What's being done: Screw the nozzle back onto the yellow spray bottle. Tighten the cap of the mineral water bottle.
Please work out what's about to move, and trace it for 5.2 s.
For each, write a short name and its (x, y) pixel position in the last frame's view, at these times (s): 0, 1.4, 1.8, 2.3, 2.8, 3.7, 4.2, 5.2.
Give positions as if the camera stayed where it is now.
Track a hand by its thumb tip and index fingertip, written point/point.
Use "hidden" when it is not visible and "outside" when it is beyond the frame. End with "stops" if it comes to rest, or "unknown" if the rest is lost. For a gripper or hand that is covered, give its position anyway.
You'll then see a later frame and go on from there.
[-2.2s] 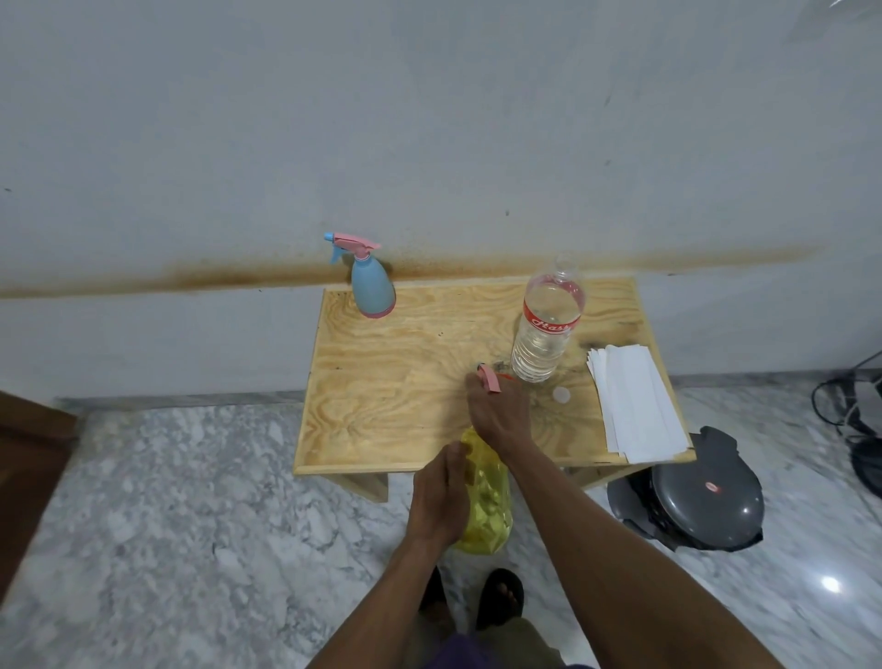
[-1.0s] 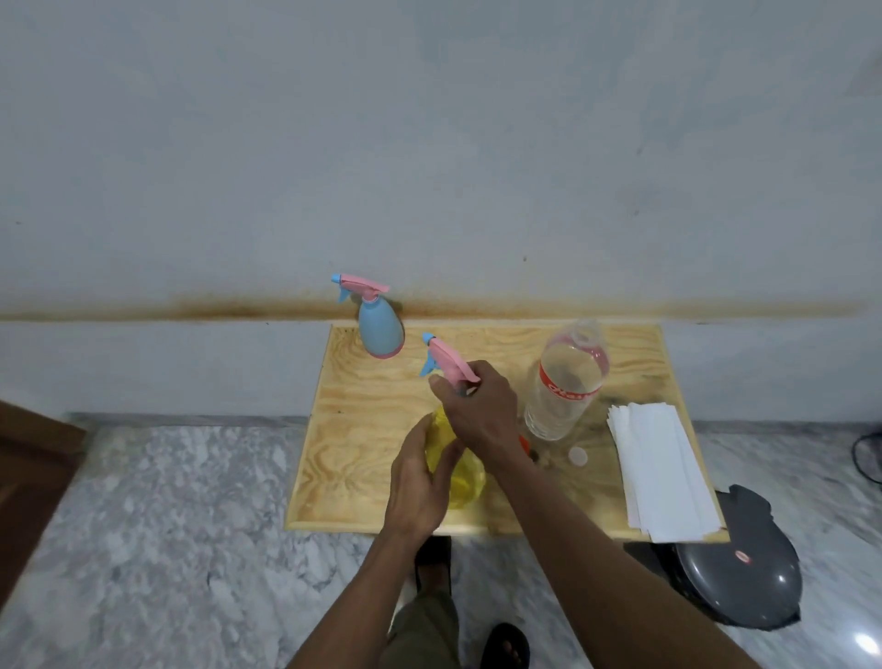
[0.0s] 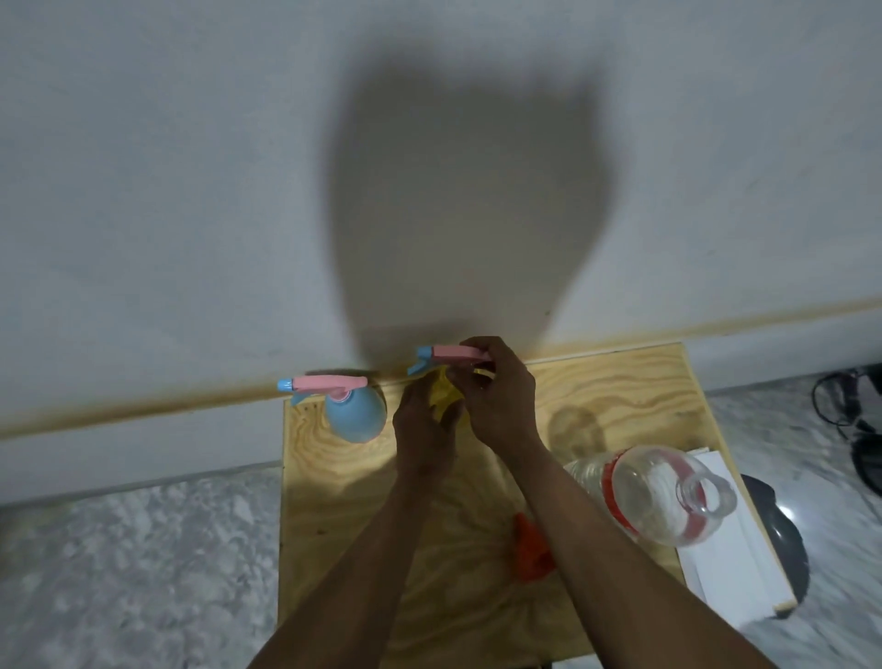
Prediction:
yellow spray bottle with pink nozzle: (446, 392) (466, 386) stops
white bottle cap: hidden (635, 536) (631, 535) (728, 491) (715, 497) (713, 488) (682, 462) (729, 452)
red plastic funnel: (531, 549) (531, 549) (531, 549) (531, 549) (531, 549) (531, 549) (531, 549) (533, 522)
left hand: (455, 406)/(438, 378) (754, 559)/(662, 464) (718, 534)/(653, 462) (759, 563)/(656, 472) (731, 548)/(642, 470) (731, 543)/(695, 493) (692, 550)/(628, 464) (593, 538)/(533, 519)
right hand: (457, 375)/(463, 348) (638, 547)/(632, 521) (639, 545)/(630, 521) (759, 516)/(712, 468) (729, 525)/(685, 464) (702, 507)/(700, 471) (677, 497)/(676, 461) (713, 471)/(703, 424)

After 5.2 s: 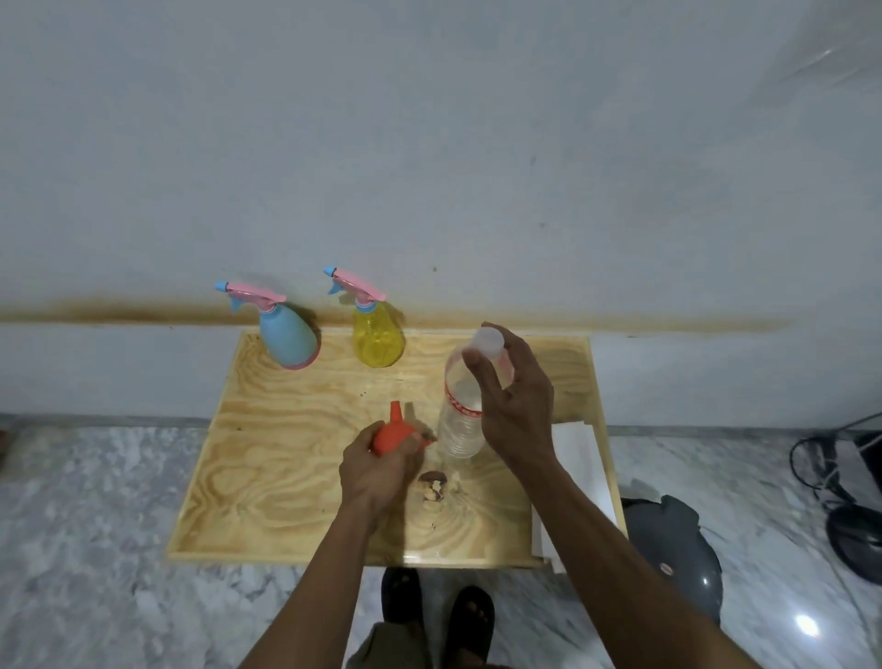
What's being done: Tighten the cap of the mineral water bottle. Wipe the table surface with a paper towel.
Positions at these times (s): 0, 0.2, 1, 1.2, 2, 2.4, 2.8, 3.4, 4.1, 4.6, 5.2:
clear water bottle with red label: (471, 396) (492, 386) (578, 323) (574, 312) (566, 308) stops
white bottle cap: (488, 341) (516, 332) (623, 252) (621, 241) (603, 238) stops
red plastic funnel: (395, 433) (401, 390) (493, 335) (494, 334) (484, 346) stops
white paper towel sheet: (582, 476) (582, 476) (582, 476) (582, 476) (582, 476) (582, 476) (582, 476) (565, 483) (577, 486) (491, 438) (439, 387)
left hand: (422, 433)/(391, 425) (424, 403)/(394, 377) (505, 344)/(476, 327) (507, 341)/(480, 325) (509, 360)/(480, 332) (495, 389)/(461, 367) (475, 516)/(458, 491) (469, 529)/(451, 499) (472, 529)/(454, 498) (448, 516)/(436, 485) (288, 452)/(289, 432)
right hand: (469, 349)/(486, 328) (499, 336)/(514, 316) (605, 259)/(616, 246) (602, 250)/(615, 236) (579, 251)/(600, 235) (612, 300)/(642, 282) (538, 476)/(557, 468) (583, 474)/(581, 479) (605, 461)/(601, 459) (508, 428)/(502, 424) (405, 413)/(429, 388)

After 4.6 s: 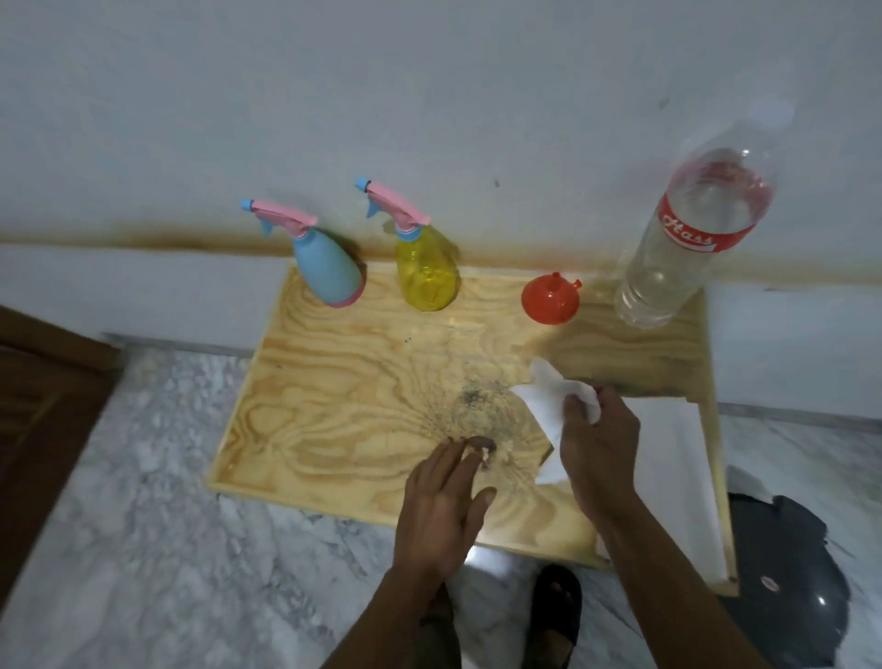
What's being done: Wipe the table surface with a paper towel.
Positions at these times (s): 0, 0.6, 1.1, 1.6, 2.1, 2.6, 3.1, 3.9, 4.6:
white paper towel sheet: (554, 407) (488, 338) (396, 328) (370, 354) (541, 390) (385, 383) (425, 425) (557, 534) outside
left hand: (490, 493)/(480, 455) (321, 398)/(325, 376) (313, 404)/(316, 381) (302, 412)/(308, 386) (313, 423)/(315, 394) (307, 427)/(312, 398) (315, 439)/(319, 411) (459, 517)/(456, 482) outside/(799, 610)
right hand: (576, 398)/(569, 392) (450, 366)/(482, 339) (353, 362)/(385, 330) (348, 411)/(361, 369) (488, 424)/(526, 398) (343, 436)/(372, 397) (399, 493)/(416, 448) (576, 577)/(577, 541) outside

